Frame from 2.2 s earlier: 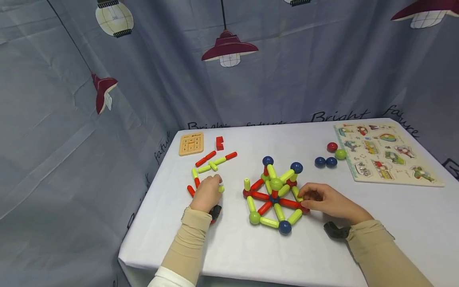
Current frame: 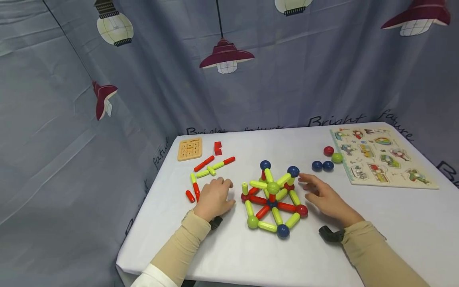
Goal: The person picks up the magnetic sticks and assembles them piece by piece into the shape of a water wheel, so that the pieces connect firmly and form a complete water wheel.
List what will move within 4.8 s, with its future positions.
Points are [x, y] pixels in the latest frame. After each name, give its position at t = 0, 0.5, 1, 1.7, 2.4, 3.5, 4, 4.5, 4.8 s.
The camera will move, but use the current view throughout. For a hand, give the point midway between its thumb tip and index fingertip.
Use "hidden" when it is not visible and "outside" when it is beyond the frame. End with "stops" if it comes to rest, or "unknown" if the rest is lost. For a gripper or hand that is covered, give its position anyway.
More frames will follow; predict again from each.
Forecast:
dark blue magnetic ball: [328, 166] [328, 166] [328, 166] [327, 186] [256, 168] stops
short red magnetic stick: [218, 201] [218, 191] [218, 191] [218, 191] [218, 191] [218, 191] [218, 191] [225, 187] [240, 186]
left hand: [237, 197] [252, 214] [249, 207] [249, 207] [249, 207] [248, 202] [213, 187] [228, 189] [244, 190]
right hand: [307, 187] [304, 193] [333, 166] [331, 186] [255, 168] [283, 151] [313, 192] [308, 195] [306, 198]

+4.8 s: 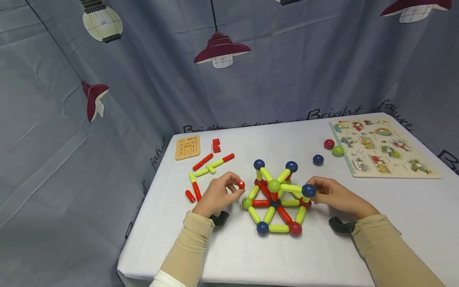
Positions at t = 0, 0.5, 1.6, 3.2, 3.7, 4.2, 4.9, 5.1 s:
long lime-green magnetic stick: [266, 175] [266, 175] [266, 175] [285, 174] [285, 181] stops
dark blue magnetic ball: [259, 164] [259, 164] [259, 164] [285, 162] [295, 172] stops
dark blue magnetic ball: [318, 160] [318, 160] [318, 160] [318, 160] [318, 160] [313, 166] [259, 161] [264, 165]
short red magnetic stick: [242, 185] [246, 196] [247, 198] [260, 181] [263, 178] stops
light blue magnetic stick: hidden hidden [251, 183] [271, 178] stops
left hand: [246, 189] [245, 194] [255, 183] [256, 197] [252, 203] stops
right hand: [310, 194] [311, 194] [310, 195] [311, 194] [325, 156] [313, 168] [260, 164] [263, 169]

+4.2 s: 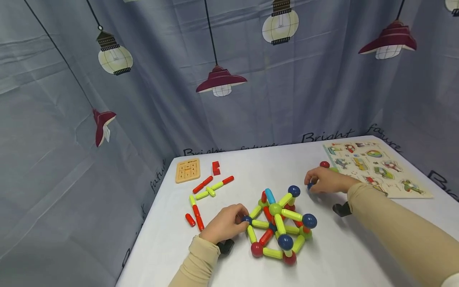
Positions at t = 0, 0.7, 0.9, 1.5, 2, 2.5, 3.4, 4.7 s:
magnetic stick-and-ball wheel structure: [278, 223] [276, 223] [276, 223] [276, 223] [276, 224] [277, 223] [276, 220] [271, 212]
dark blue magnetic ball: [294, 191] [294, 191] [294, 191] [294, 191] [294, 191] [294, 191] [294, 190] [298, 216]
dark blue magnetic ball: [311, 185] [258, 180] [263, 184] [261, 185] [262, 184] [264, 186] [265, 184] [297, 189]
short red magnetic stick: [264, 197] [264, 197] [264, 197] [264, 197] [264, 197] [264, 197] [264, 194] [295, 198]
light blue magnetic stick: [270, 196] [270, 196] [270, 196] [270, 196] [270, 196] [270, 196] [269, 195] [284, 193]
right hand: [310, 186] [260, 183] [263, 187] [261, 193] [260, 184] [315, 179] [297, 205] [299, 228]

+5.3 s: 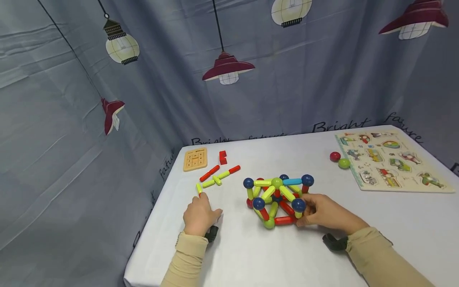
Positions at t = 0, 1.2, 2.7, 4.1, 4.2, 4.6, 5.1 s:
long red magnetic stick: hidden [239, 196] [258, 194] stops
long red magnetic stick: [195, 206] [195, 206] [199, 209] [281, 205] [278, 205] [277, 205] [283, 205]
left hand: [219, 205] [242, 198] [204, 210] [285, 208] [282, 207] [276, 203] [268, 194]

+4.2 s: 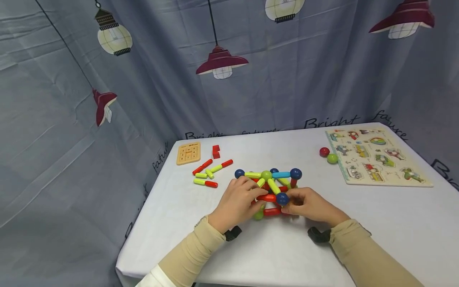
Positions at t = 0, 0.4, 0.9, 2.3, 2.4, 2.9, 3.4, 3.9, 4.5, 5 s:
long red magnetic stick: [211, 184] [211, 184] [211, 184] [248, 166] [267, 170] [289, 180] [293, 182] [291, 185] stops
left hand: [271, 199] [265, 196] [258, 187] [253, 170] [270, 173] [293, 183] [300, 185] [238, 177] [249, 193] [249, 193]
right hand: [287, 208] [287, 208] [287, 203] [293, 204] [301, 198] [299, 183] [300, 184] [301, 181] [297, 184] [295, 190]

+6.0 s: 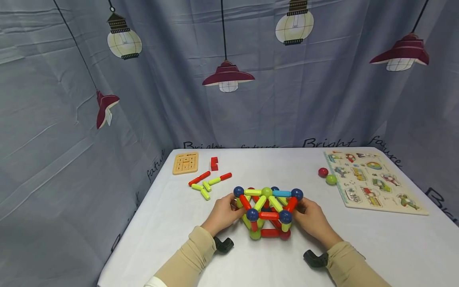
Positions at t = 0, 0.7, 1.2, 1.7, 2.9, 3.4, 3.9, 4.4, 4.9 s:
long lime-green magnetic stick: [275, 203] [275, 209] [274, 222] [272, 227] stops
dark blue magnetic ball: [285, 217] [284, 226] [281, 237] stops
dark blue magnetic ball: [297, 195] [300, 199] [301, 212] [299, 222] stops
light blue magnetic stick: [282, 194] [282, 197] [284, 209] [282, 220] stops
long red magnetic stick: [245, 203] [243, 206] [241, 217] [241, 224] stops
long red magnetic stick: [269, 216] [267, 224] [264, 234] stops
long red magnetic stick: [291, 205] [292, 211] [291, 224] [287, 229] stops
short lime-green magnetic stick: [205, 195] [205, 195] [205, 195] [205, 195] [213, 193] [240, 204] [240, 206] [240, 206] hidden
short lime-green magnetic stick: [196, 187] [196, 187] [196, 187] [196, 187] [196, 187] [196, 187] [196, 187] [207, 195] [240, 193]
left hand: [250, 206] [247, 201] [245, 191] [247, 191] [220, 192] [243, 207] [204, 181] [213, 195] [244, 191]
right hand: [294, 205] [294, 201] [297, 194] [295, 197] [301, 192] stops

